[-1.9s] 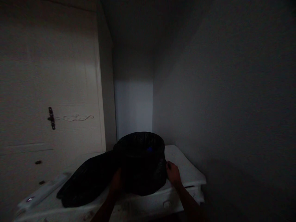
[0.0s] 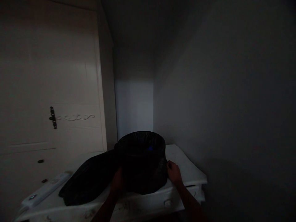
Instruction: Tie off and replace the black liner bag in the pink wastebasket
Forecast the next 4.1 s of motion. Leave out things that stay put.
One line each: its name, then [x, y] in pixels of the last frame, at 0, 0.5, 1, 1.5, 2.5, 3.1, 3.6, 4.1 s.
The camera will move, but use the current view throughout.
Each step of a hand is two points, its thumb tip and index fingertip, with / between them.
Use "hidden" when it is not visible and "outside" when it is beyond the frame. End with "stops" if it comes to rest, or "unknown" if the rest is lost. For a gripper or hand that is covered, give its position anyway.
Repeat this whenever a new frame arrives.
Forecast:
black liner bag with trash: [141, 162] [142, 162] [142, 162] [142, 162] [142, 162] [141, 162] [141, 162] [140, 155]
left hand: [124, 171]/[126, 167] [125, 172]/[127, 167] [125, 171]/[126, 166] [125, 171]/[126, 166] [126, 171]/[127, 167] [124, 171]/[126, 167] [127, 171]/[127, 166] [111, 155]/[112, 151]
right hand: [166, 162]/[165, 167] [166, 162]/[166, 168] [166, 162]/[166, 168] [166, 162]/[165, 167] [166, 162]/[166, 168] [166, 162]/[166, 168] [166, 162]/[165, 168] [170, 149]/[164, 148]

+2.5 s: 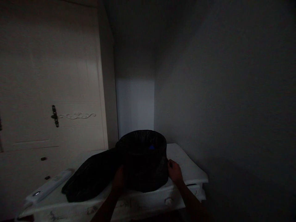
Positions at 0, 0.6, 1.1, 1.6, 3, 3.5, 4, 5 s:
black liner bag with trash: [142, 160] [142, 160] [142, 160] [141, 154] [144, 139] [144, 137] [145, 130] [146, 138]
left hand: [127, 169]/[128, 165] [125, 169]/[127, 165] [128, 169]/[129, 164] [113, 153]/[113, 149] [134, 144]/[133, 140] [137, 143]/[132, 137] [127, 123]/[122, 116] [139, 130]/[139, 126]
right hand: [167, 161]/[167, 167] [167, 161]/[167, 167] [167, 160]/[166, 166] [171, 148]/[165, 147] unknown

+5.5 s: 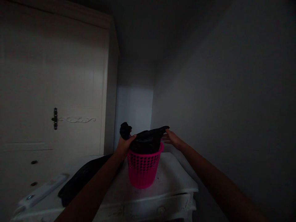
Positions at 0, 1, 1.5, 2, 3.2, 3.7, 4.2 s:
black liner bag with trash: [145, 142] [141, 145] [144, 146] [143, 145] [143, 148] [142, 146] [142, 150]
right hand: [164, 127]/[161, 130] [152, 128]/[147, 131] [144, 131]/[144, 131] [144, 130]/[143, 133] [143, 145]/[141, 142] [153, 141]/[150, 142] [146, 147]/[146, 135]

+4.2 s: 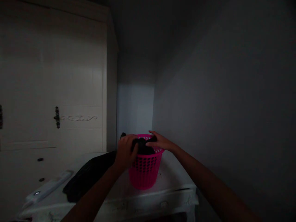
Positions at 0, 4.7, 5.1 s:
black liner bag with trash: [144, 147] [169, 161] [169, 161]
empty black liner bag: [89, 175] hidden [135, 151]

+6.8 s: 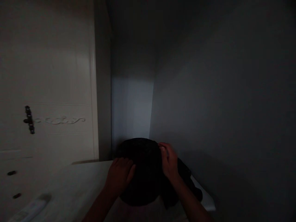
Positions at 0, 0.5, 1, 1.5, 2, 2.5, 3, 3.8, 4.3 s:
black liner bag with trash: [179, 181] [171, 179] stops
left hand: [134, 164]/[133, 168] [108, 170]/[106, 164] [115, 186]/[118, 181] [115, 187]/[119, 183] [114, 187]/[118, 184] [113, 187]/[118, 182] [113, 187]/[117, 183] [113, 187]/[117, 183] [106, 176]/[104, 172]
right hand: [161, 148]/[157, 144] [183, 169]/[180, 171] [181, 170]/[178, 174] [180, 171]/[178, 175] [180, 171]/[178, 175] [180, 171]/[178, 175] [180, 171]/[178, 175] [180, 171]/[178, 176] [191, 171]/[190, 166]

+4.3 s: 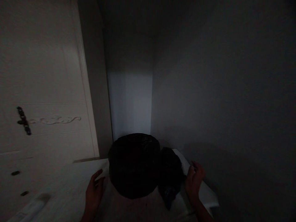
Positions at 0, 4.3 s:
black liner bag with trash: [170, 176] [141, 142]
left hand: [103, 175]/[102, 170] [142, 175]/[145, 165]
right hand: [192, 167]/[192, 161] [150, 121]/[148, 121]

